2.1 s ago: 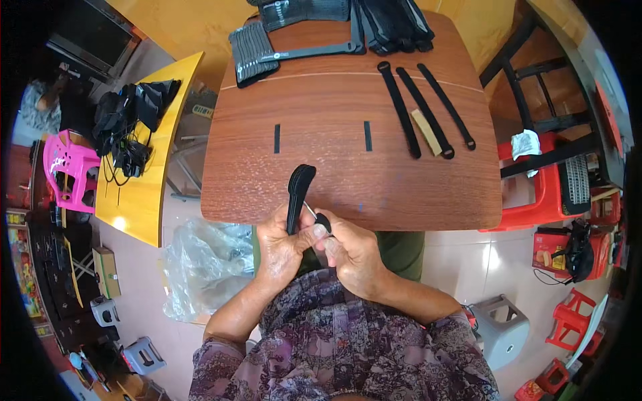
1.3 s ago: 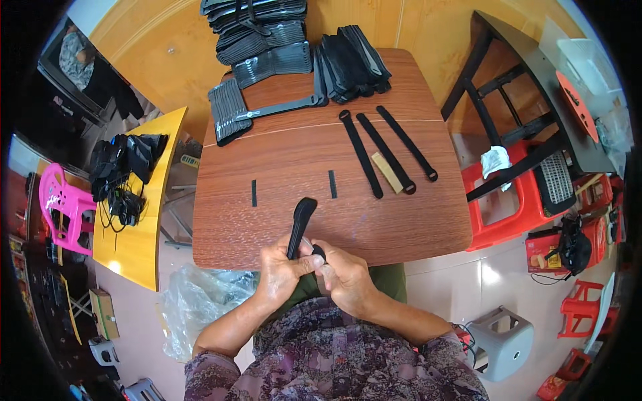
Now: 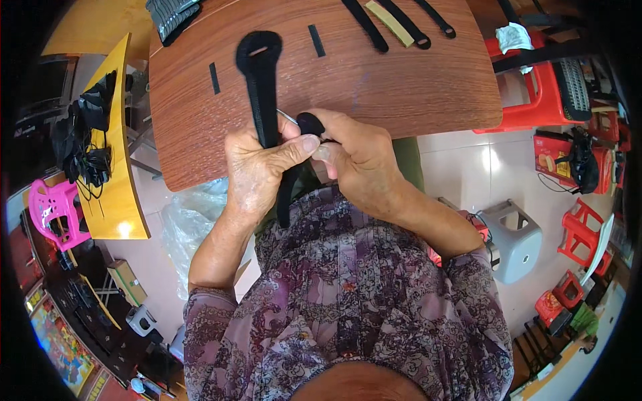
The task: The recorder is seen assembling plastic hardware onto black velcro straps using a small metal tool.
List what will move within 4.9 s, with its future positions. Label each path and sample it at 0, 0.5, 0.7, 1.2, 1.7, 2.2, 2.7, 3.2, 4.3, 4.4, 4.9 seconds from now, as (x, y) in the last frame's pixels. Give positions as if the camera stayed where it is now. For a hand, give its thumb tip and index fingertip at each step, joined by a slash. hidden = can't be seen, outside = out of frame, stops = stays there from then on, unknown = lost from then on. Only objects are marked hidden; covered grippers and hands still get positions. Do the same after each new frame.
stack of black velcro straps: (265, 112) (265, 108) (272, 104) (251, 116) (256, 133) (252, 121) (243, 107) (247, 121) (257, 91) (251, 93) (258, 191)
small metal screwdriver: (290, 119) (303, 108) (308, 105) (296, 108) (301, 107) (319, 98) (291, 107) (302, 101) (293, 96) (291, 96) (289, 112)
black velcro strap: (292, 175) (309, 172) (310, 171) (319, 163) (313, 166) (337, 127) (333, 161) (320, 181) (320, 162) (322, 163) (331, 157)
black velcro strap: (292, 175) (309, 172) (310, 171) (319, 163) (313, 166) (337, 127) (333, 161) (320, 181) (320, 162) (322, 163) (331, 157)
left hand: (315, 140)/(299, 139) (317, 129)/(307, 123) (332, 131)/(320, 125) (320, 126)/(300, 121) (320, 132)/(313, 131) (335, 135)/(328, 120) (303, 112)/(298, 111) (317, 124)/(310, 115) (326, 118)/(309, 110) (323, 117)/(306, 110) (324, 135)/(309, 131)
right hand: (318, 145)/(302, 115) (334, 139)/(318, 105) (334, 138)/(321, 101) (336, 126)/(325, 90) (326, 146)/(319, 114) (345, 132)/(332, 98) (330, 126)/(321, 90) (324, 146)/(325, 124) (319, 140)/(322, 108) (320, 140)/(324, 110) (340, 125)/(332, 91)

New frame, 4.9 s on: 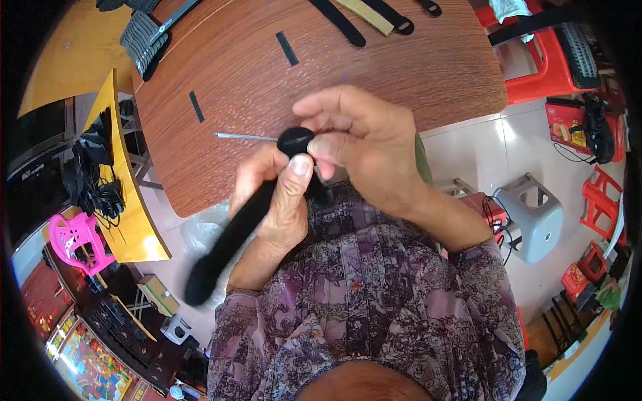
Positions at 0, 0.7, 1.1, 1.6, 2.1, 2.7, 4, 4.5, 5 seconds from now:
stack of black velcro straps: (244, 225) (214, 157) (217, 126) (227, 128) (231, 180) (238, 239) (216, 170) (225, 228) (192, 162)
small metal screwdriver: (263, 138) (257, 135) (265, 131) (269, 111) (275, 124) (272, 132) (264, 153) (272, 139) (334, 141)
black velcro strap: (313, 178) (304, 178) (305, 172) (311, 183) (322, 171) (319, 180) (316, 193) (321, 189) (297, 185)
black velcro strap: (313, 178) (304, 178) (305, 172) (311, 183) (322, 171) (319, 180) (316, 193) (321, 189) (295, 187)
left hand: (301, 157)/(287, 154) (285, 146)/(276, 147) (281, 136)/(273, 130) (296, 130)/(290, 126) (305, 146)/(294, 148) (301, 185)/(302, 171) (280, 165)/(286, 163) (296, 186)/(298, 174) (231, 162)/(249, 160)
right hand: (319, 141)/(304, 107) (300, 164)/(297, 139) (313, 143)/(298, 112) (305, 156)/(301, 122) (312, 143)/(317, 122) (319, 140)/(303, 132) (301, 173)/(287, 141) (315, 144)/(297, 146) (351, 169)/(338, 141)

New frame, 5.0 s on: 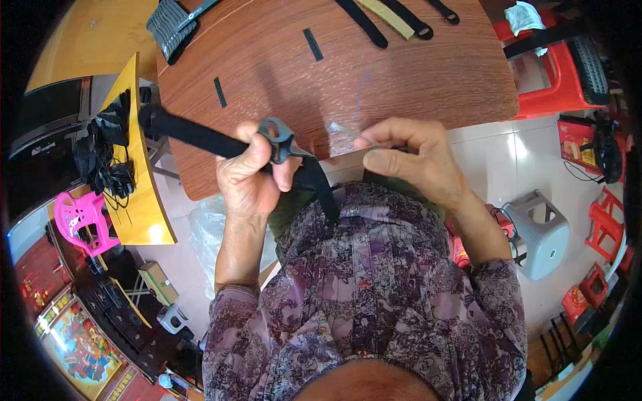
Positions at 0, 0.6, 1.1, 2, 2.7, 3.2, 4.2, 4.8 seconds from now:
stack of black velcro straps: (213, 141) (246, 131) (242, 121) (149, 200) (97, 221) (231, 44) outside outside
small metal screwdriver: (351, 134) (310, 164) (303, 111) (493, 65) (577, 48) outside (354, 16) (392, 31)
black velcro strap: (314, 172) (319, 192) (342, 181) (385, 108) (470, 26) outside (312, 4) (317, 11)
black velcro strap: (312, 174) (317, 193) (334, 179) (227, 163) (191, 212) (273, 151) (300, 78) (306, 80)
left hand: (252, 145)/(268, 146) (304, 157)/(305, 157) (257, 111)/(286, 135) (122, 192)/(133, 197) (111, 194)/(127, 201) (281, 42)/(301, 41) outside outside
right hand: (366, 161)/(355, 134) (326, 175)/(335, 162) (323, 156)/(322, 151) (512, 82)/(491, 91) (587, 63)/(545, 63) (383, 14)/(374, 19) (341, 33)/(339, 35) (379, 55)/(371, 54)

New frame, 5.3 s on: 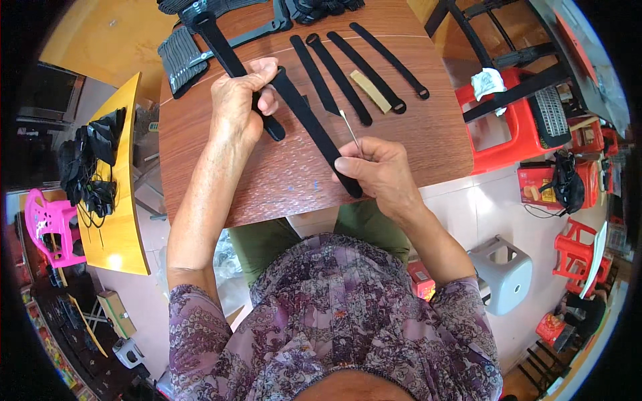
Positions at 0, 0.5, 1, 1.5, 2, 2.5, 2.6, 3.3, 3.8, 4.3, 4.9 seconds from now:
stack of black velcro straps: (235, 68) (231, 41) outside outside outside outside outside (370, 2) (319, 46) (264, 134) (254, 168)
small metal screwdriver: (354, 137) (336, 105) (456, 95) (424, 84) (417, 82) (413, 81) (413, 82) (446, 115) (442, 111) (353, 146) (324, 175)
black velcro strap: (314, 128) (299, 98) (408, 69) (393, 63) (388, 65) (387, 62) (387, 63) (399, 80) stops
left hand: (273, 63)/(273, 63) (271, 41)/(264, 43) (362, 25)/(355, 22) (351, 28)/(345, 27) (342, 24)/(341, 30) (334, 20)/(338, 27) (341, 20)/(346, 26) (365, 28)/(363, 32) (335, 6)/(353, 20) (299, 141)/(295, 119) (277, 173)/(280, 162)
right hand: (337, 162)/(336, 159) (328, 132)/(329, 132) (439, 105)/(436, 106) (422, 93)/(424, 95) (416, 92)/(420, 93) (413, 92)/(418, 93) (413, 91)/(419, 93) (442, 123)/(445, 124) (426, 132)/(425, 123) (332, 172)/(330, 153) (318, 195)/(312, 187)

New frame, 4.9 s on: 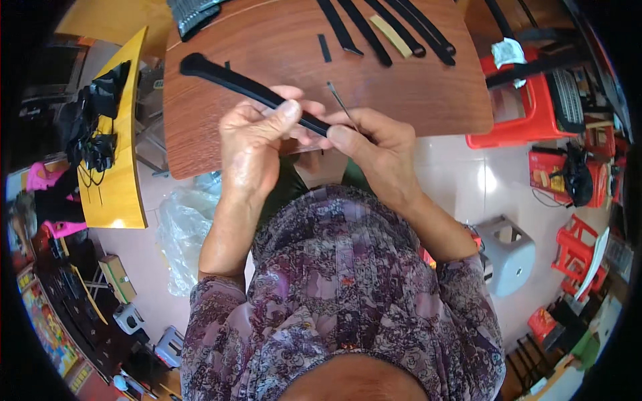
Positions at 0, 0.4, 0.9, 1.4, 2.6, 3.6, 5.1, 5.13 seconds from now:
stack of black velcro straps: (269, 97) (271, 104) (237, 95) (236, 92) (245, 95) (241, 91) (297, 146) (300, 151)
small metal screwdriver: (345, 110) (344, 113) (335, 130) (321, 119) (326, 122) (321, 119) (334, 138) (335, 142)
left hand: (295, 103)/(297, 94) (292, 104)/(292, 97) (269, 96)/(268, 88) (266, 94)/(276, 85) (290, 104)/(289, 89) (289, 100)/(285, 84) (246, 122)/(346, 153) (245, 120)/(349, 154)
right hand: (337, 129)/(330, 123) (336, 135)/(330, 122) (350, 137)/(339, 118) (356, 141)/(330, 108) (345, 142)/(331, 128) (341, 130)/(330, 109) (339, 129)/(321, 97) (339, 130)/(321, 98)

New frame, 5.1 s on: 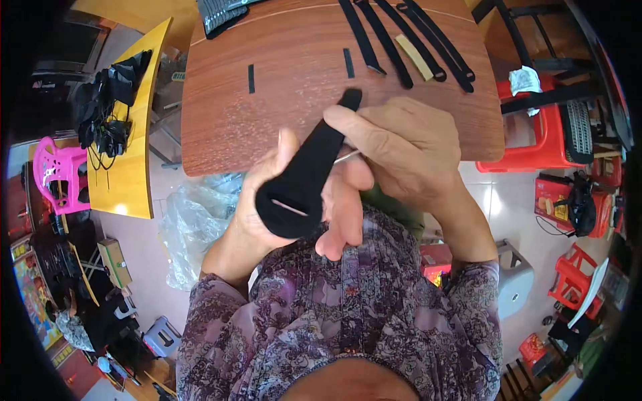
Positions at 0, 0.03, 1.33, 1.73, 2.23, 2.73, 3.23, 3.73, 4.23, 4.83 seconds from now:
stack of black velcro straps: (313, 160) (315, 166) (261, 89) (259, 88) (254, 89) (251, 91) (250, 91) (250, 91) (241, 99) (248, 95)
small metal screwdriver: (349, 155) (350, 160) (360, 100) (349, 130) (342, 128) (343, 130) (342, 130) (341, 129) (333, 132) (334, 131)
left hand: (265, 131)/(360, 171) (264, 130)/(362, 173) (307, 103)/(313, 93) (303, 102)/(308, 94) (304, 102)/(308, 91) (305, 106)/(304, 91) (306, 107)/(304, 90) (308, 107)/(304, 90) (310, 113)/(301, 93) (306, 110)/(302, 95)
right hand: (354, 147)/(341, 116) (354, 148)/(341, 117) (370, 127)/(360, 95) (367, 145)/(351, 114) (362, 147)/(345, 116) (362, 155)/(341, 116) (359, 152)/(340, 115) (357, 155)/(339, 114) (356, 154)/(333, 126) (353, 147)/(330, 121)

